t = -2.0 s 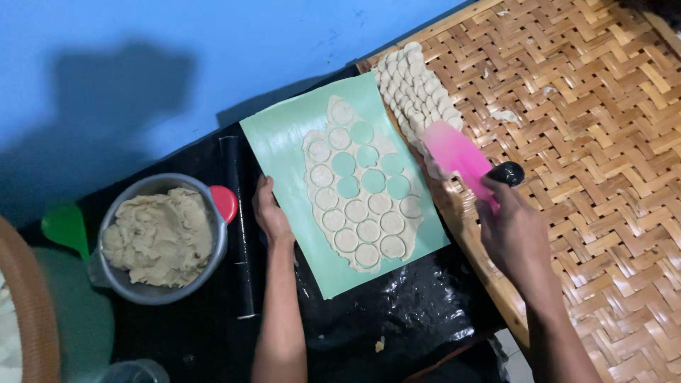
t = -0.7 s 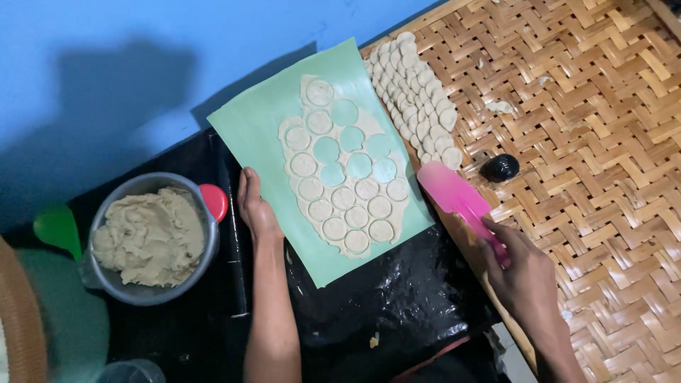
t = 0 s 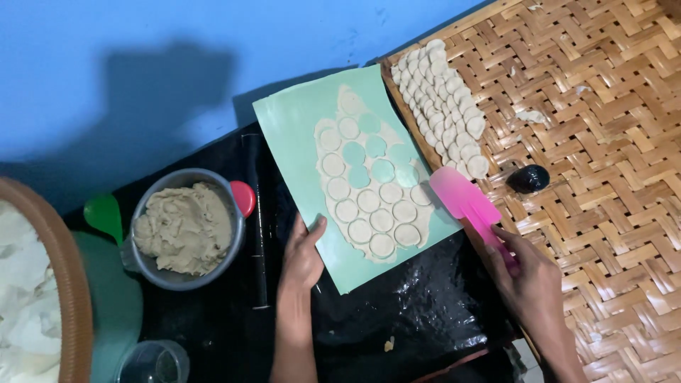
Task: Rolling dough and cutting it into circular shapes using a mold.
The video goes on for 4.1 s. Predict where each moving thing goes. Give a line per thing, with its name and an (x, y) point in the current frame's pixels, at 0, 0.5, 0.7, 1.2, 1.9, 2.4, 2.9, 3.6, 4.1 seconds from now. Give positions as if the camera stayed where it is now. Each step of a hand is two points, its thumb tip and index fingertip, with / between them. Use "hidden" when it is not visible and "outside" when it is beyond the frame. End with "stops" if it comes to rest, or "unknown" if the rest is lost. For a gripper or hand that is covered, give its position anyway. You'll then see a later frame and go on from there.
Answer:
green plastic sheet with rolled dough: (358, 176) (334, 134) (338, 131) (334, 130) (336, 131) (334, 136) stops
pink spatula: (471, 210) (479, 202) (471, 190) (455, 180) (446, 178) (525, 142) (526, 151) (515, 141) (467, 88)
black round dough mold: (529, 179) (529, 179) (529, 179) (529, 179) (529, 179) (529, 179) (529, 179) (516, 182) (474, 130)
cut dough circle: (421, 195) (409, 165) (409, 159) (408, 158) (407, 156) (483, 121) (474, 136) (470, 136) hidden
cut dough circle: (404, 211) (391, 184) (392, 178) stops
cut dough circle: (390, 193) (376, 165) stops
cut dough circle: (406, 235) (393, 208) (394, 201) stops
left hand: (324, 221)/(317, 195) (294, 189)/(295, 175) (299, 183)/(300, 176) (296, 184)/(299, 175) stops
right hand: (492, 249)/(497, 231) (494, 241)/(503, 223) (485, 228)/(493, 208) (472, 212)/(476, 196) (475, 216)/(471, 201) (551, 180)/(558, 170) (551, 180)/(556, 170) (499, 194)/(533, 171) (467, 145)/(492, 116)

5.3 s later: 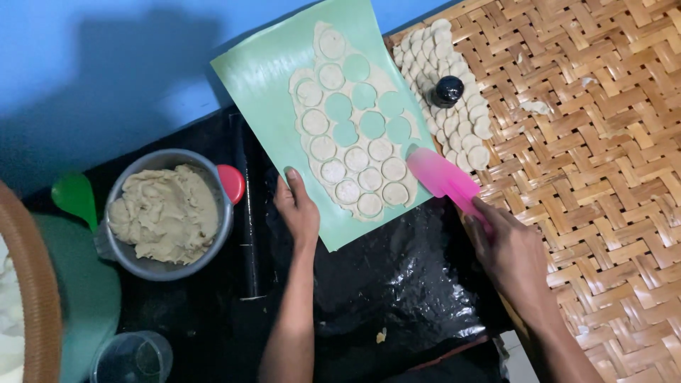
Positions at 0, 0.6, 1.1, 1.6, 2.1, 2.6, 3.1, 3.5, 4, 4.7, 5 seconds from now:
pink spatula: (449, 183) (443, 182) (438, 183) (434, 183) (444, 177) (470, 169) (466, 176) (459, 177) (462, 178) (449, 179) (445, 179)
cut dough circle: (394, 169) (393, 170) (392, 169) (395, 167) (409, 154) (415, 155) (415, 155) (415, 157) (413, 157) (411, 158) (416, 153)
right hand: (470, 218)/(476, 200) (465, 218)/(469, 199) (462, 213)/(466, 196) (459, 216)/(464, 198) (471, 215)/(464, 200) (484, 203)/(480, 197) (486, 205)/(493, 193) (478, 207)/(487, 202) (483, 211)/(491, 206) (474, 207)/(480, 199) (476, 210)/(467, 206)

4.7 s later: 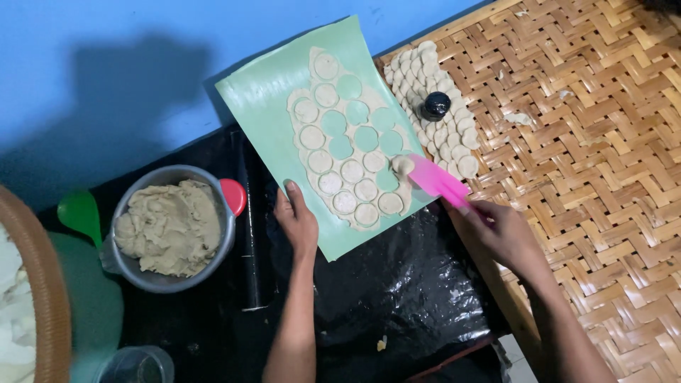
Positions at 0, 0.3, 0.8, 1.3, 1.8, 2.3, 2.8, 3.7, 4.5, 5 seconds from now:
pink spatula: (441, 185) (437, 185) (444, 190) (452, 181) (444, 203) (443, 200) (443, 182) (416, 178) (415, 168) (437, 164)
cut dough circle: (403, 166) (408, 162) (415, 158) (409, 165) (407, 166) (405, 165) (404, 162) hidden (407, 174) (406, 169)
right hand: (466, 211)/(471, 204) (468, 215)/(459, 211) (476, 214)/(459, 222) (468, 212)/(476, 202) (478, 232)/(481, 227) (474, 229)/(476, 225) (467, 213)/(473, 211) (432, 211)/(440, 198) (439, 197)/(439, 181) (454, 196)/(461, 182)

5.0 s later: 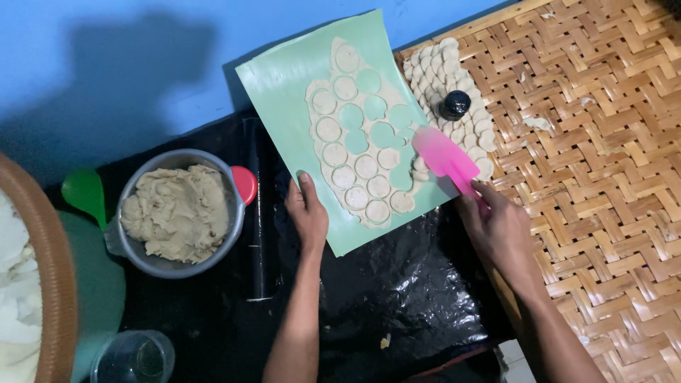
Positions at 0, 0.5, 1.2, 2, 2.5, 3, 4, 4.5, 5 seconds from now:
pink spatula: (451, 164) (442, 174) (423, 177) (516, 177) (529, 191) (501, 185) (454, 189) (443, 211) (458, 196)
cut dough circle: (388, 159) (389, 158) (390, 155) (489, 143) (492, 156) stops
right hand: (467, 198)/(474, 183) (460, 208)/(467, 192) (449, 209)/(449, 207) (530, 222)/(525, 219) (536, 224)/(541, 223) (520, 220)/(531, 211) (471, 226)/(479, 213) (477, 244)/(477, 227) (482, 235)/(487, 218)

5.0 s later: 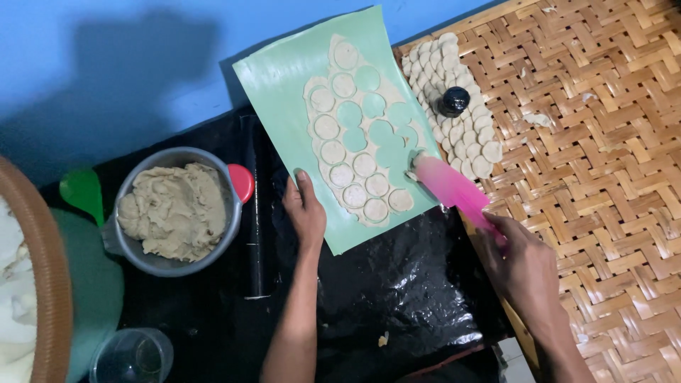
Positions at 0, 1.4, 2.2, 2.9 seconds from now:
pink spatula: (458, 194) (461, 200) (532, 203) (444, 198)
cut dough circle: (418, 161) (421, 164) (424, 164) (406, 172)
cut dough circle: (401, 200) (427, 179) (496, 170) (488, 167)
right hand: (481, 233)/(486, 216) (485, 240)/(478, 240) (536, 236)/(546, 236) (470, 233)/(477, 221)

